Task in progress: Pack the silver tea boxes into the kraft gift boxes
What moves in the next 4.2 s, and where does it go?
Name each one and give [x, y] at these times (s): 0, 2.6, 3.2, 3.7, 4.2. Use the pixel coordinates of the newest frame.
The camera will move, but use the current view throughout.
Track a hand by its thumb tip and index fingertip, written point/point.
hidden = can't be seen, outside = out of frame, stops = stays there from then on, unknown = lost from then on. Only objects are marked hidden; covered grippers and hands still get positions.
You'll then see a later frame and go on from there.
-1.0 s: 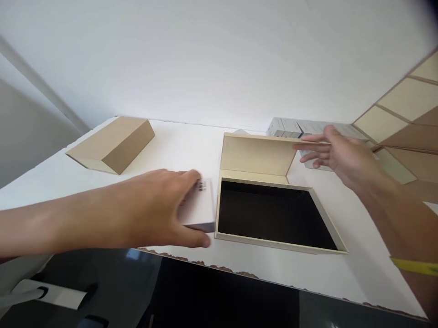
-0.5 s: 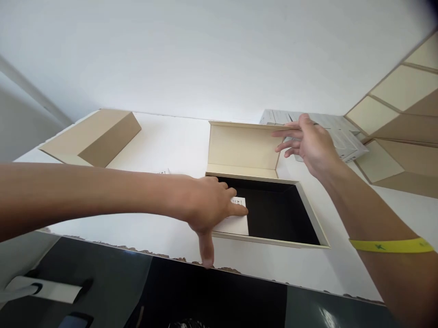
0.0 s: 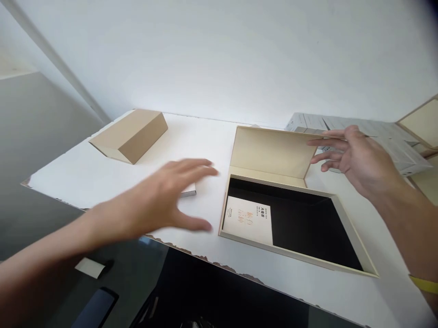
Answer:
kraft gift box with hinged lid: [287, 210] [285, 236] [285, 236] [298, 213] [284, 209]
silver tea box: hidden [251, 140] outside outside [314, 223]
silver tea box: hidden [246, 145] outside outside outside
right hand: [345, 123]/[322, 136] [247, 148]/[253, 122] outside/[408, 168] outside [318, 179]/[318, 200]

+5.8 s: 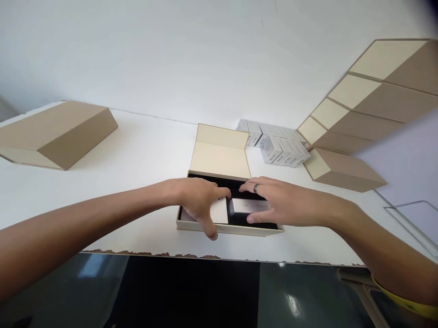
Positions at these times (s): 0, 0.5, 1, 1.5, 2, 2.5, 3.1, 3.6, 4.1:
silver tea box: [249, 210] [246, 202] [253, 190] [244, 200] [250, 214] [250, 211] [250, 211] hidden hidden
silver tea box: [300, 207] [300, 207] [300, 207] [300, 207] [296, 207] [295, 206] [280, 180] [266, 215] [265, 222]
left hand: [216, 238]/[228, 200] [222, 244]/[230, 191] [250, 220]/[245, 189] [223, 245]/[225, 197] [218, 238]/[229, 203] [221, 237]/[228, 207] [275, 195]/[272, 184] [269, 207]/[257, 197] [257, 196]/[247, 195]
right hand: [249, 215]/[245, 195] [257, 212]/[255, 201] [253, 200]/[246, 185] [246, 215]/[235, 192] [244, 209]/[243, 210] [289, 209]/[286, 185] [274, 183]/[280, 185] [302, 205]/[294, 211] [260, 241]/[246, 205]

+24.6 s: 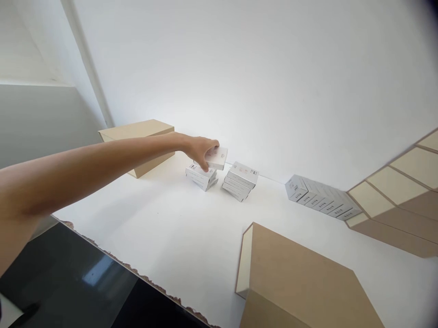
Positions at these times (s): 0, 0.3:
silver tea box: [216, 157] [207, 174]
left hand: [208, 172]/[218, 149] [219, 151]/[223, 167]

